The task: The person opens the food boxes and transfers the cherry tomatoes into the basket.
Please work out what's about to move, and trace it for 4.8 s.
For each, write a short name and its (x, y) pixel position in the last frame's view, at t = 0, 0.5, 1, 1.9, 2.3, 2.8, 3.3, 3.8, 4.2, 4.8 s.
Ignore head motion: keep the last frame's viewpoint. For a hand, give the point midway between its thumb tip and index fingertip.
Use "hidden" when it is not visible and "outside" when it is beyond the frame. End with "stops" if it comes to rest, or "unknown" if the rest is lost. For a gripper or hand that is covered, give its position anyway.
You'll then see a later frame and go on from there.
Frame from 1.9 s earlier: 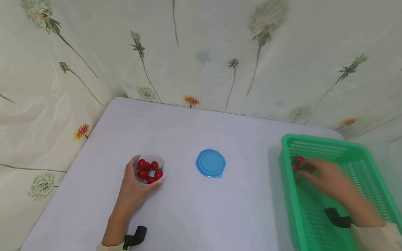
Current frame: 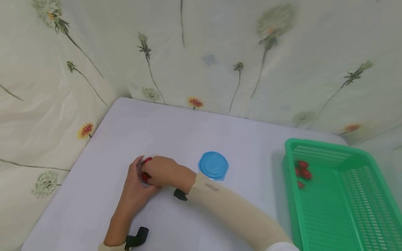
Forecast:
red cherry tomato: (145, 176) (146, 174) (145, 175) (146, 168) (152, 173) (187, 171) (222, 163) (256, 164) (297, 158) (307, 174)
right hand: (158, 176) (156, 175) (154, 176) (154, 173) (159, 175) (194, 173) (228, 165) (261, 167) (299, 160) (310, 175)

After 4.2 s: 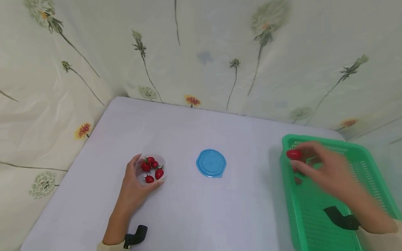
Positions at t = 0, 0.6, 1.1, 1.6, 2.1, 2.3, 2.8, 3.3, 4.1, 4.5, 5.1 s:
red cherry tomato: (294, 154) (304, 170) (301, 174) stops
red cherry tomato: (159, 174) (159, 174) (159, 174) (159, 174) (159, 174) (159, 174) (159, 174) (156, 172) (150, 169) (158, 169) (199, 172)
right hand: (296, 157) (307, 170) (305, 175) (302, 155) (237, 152) (204, 159) (163, 169) (161, 175) (156, 173) (163, 174) (203, 177)

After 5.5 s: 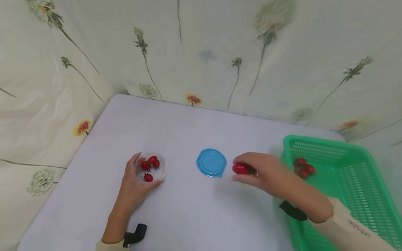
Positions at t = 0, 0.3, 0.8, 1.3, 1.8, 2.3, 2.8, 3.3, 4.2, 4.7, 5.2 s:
red cherry tomato: (240, 168) (284, 159) (304, 163) (300, 171) (299, 172) stops
red cherry tomato: (145, 165) (145, 165) (145, 165) (145, 165) (145, 165) (145, 165) (145, 165) (145, 165) (143, 172) (150, 166) (185, 155)
right hand: (241, 171) (282, 162) (303, 162) (302, 174) (301, 157) (237, 149) (175, 166) (161, 172) (153, 172) (159, 167) (192, 157)

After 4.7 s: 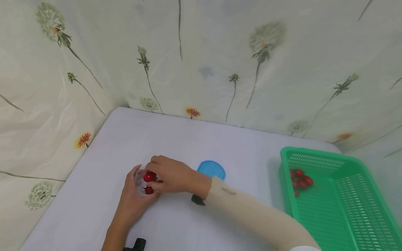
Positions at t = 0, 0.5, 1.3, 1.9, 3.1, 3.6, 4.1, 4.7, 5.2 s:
red cherry tomato: (150, 176) (185, 165) (291, 157) (304, 174) hidden hidden hidden hidden hidden
red cherry tomato: (149, 190) (149, 190) (149, 190) (149, 190) (149, 190) (149, 190) hidden hidden (141, 187)
right hand: (159, 177) (192, 167) (290, 158) (305, 174) (248, 159) (178, 178) (153, 184) (152, 183) (151, 186)

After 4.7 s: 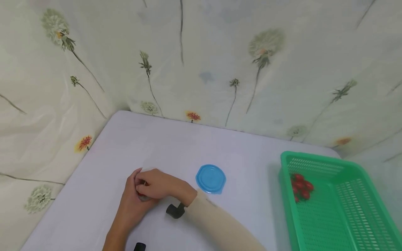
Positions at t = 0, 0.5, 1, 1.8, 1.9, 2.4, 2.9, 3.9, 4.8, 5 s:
red cherry tomato: hidden (142, 190) (161, 176) (238, 172) (253, 168) (308, 169) (306, 191) (304, 194) hidden hidden
right hand: (152, 186) (151, 190) (167, 179) (239, 172) (252, 170) (305, 170) (304, 190) (302, 194) (226, 167) (192, 170)

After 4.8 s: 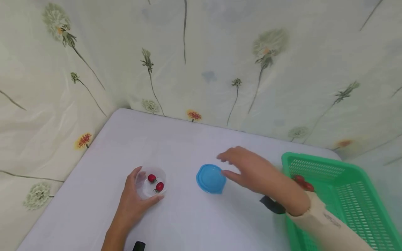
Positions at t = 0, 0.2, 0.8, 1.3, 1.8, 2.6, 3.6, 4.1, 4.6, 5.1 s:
red cherry tomato: (152, 178) (152, 178) hidden hidden hidden (184, 174) (295, 175) (310, 184) (305, 192) hidden
right hand: (227, 167) (193, 170) (159, 179) (162, 183) (159, 185) (192, 178) (296, 176) (311, 183) (306, 191) (291, 167)

